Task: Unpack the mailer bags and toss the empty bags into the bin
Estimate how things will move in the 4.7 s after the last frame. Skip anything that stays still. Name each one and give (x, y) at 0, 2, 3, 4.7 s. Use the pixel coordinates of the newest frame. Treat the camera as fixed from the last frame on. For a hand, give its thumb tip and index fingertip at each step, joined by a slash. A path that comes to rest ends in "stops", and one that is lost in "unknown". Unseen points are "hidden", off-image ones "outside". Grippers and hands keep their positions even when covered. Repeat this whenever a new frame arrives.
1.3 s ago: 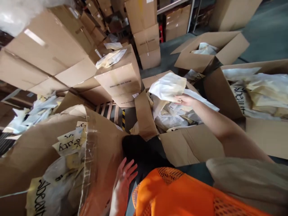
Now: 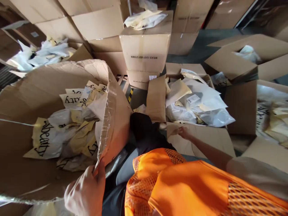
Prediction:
large worn cardboard bin: (65, 129) (65, 138) (19, 171) (19, 171)
translucent mailer bag with barcode label: hidden outside (59, 130) (69, 118)
left hand: (101, 163)/(95, 177) (103, 155)/(97, 157) (55, 164)/(71, 148) (64, 146)/(63, 138)
right hand: (175, 130)/(181, 130) (16, 91)/(30, 85) (26, 107)/(1, 96) unknown

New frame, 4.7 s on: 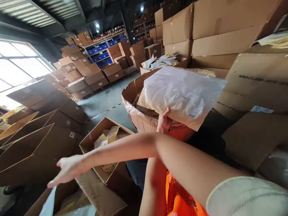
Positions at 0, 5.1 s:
left hand: (168, 108)/(169, 105) (166, 142)/(154, 131)
right hand: (42, 196)/(55, 177) (215, 119)/(220, 127)

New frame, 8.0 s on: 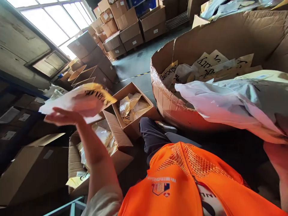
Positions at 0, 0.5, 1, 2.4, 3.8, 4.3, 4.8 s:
mailer bag marked 7435: hidden hidden (268, 93) (233, 119) hidden hidden hidden
frosted mailer bag with yellow back: hidden hidden (207, 105) hidden (194, 111) (203, 90) (217, 59)

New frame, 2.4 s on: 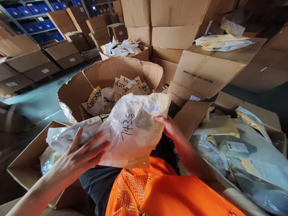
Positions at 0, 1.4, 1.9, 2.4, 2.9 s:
mailer bag marked 7435: (134, 129) (220, 107) hidden hidden hidden
frosted mailer bag with yellow back: hidden (108, 138) (98, 121) (86, 98) (155, 121)
right hand: (157, 118)/(154, 116) (230, 118)/(234, 117) unknown

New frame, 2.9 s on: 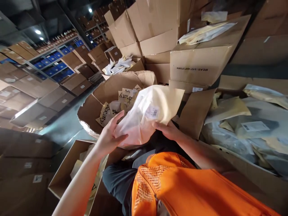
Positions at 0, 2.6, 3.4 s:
large worn cardboard bin: (115, 103) hidden (110, 110)
right hand: (154, 123)/(146, 114) (235, 112)/(238, 108) (121, 116)/(124, 118)

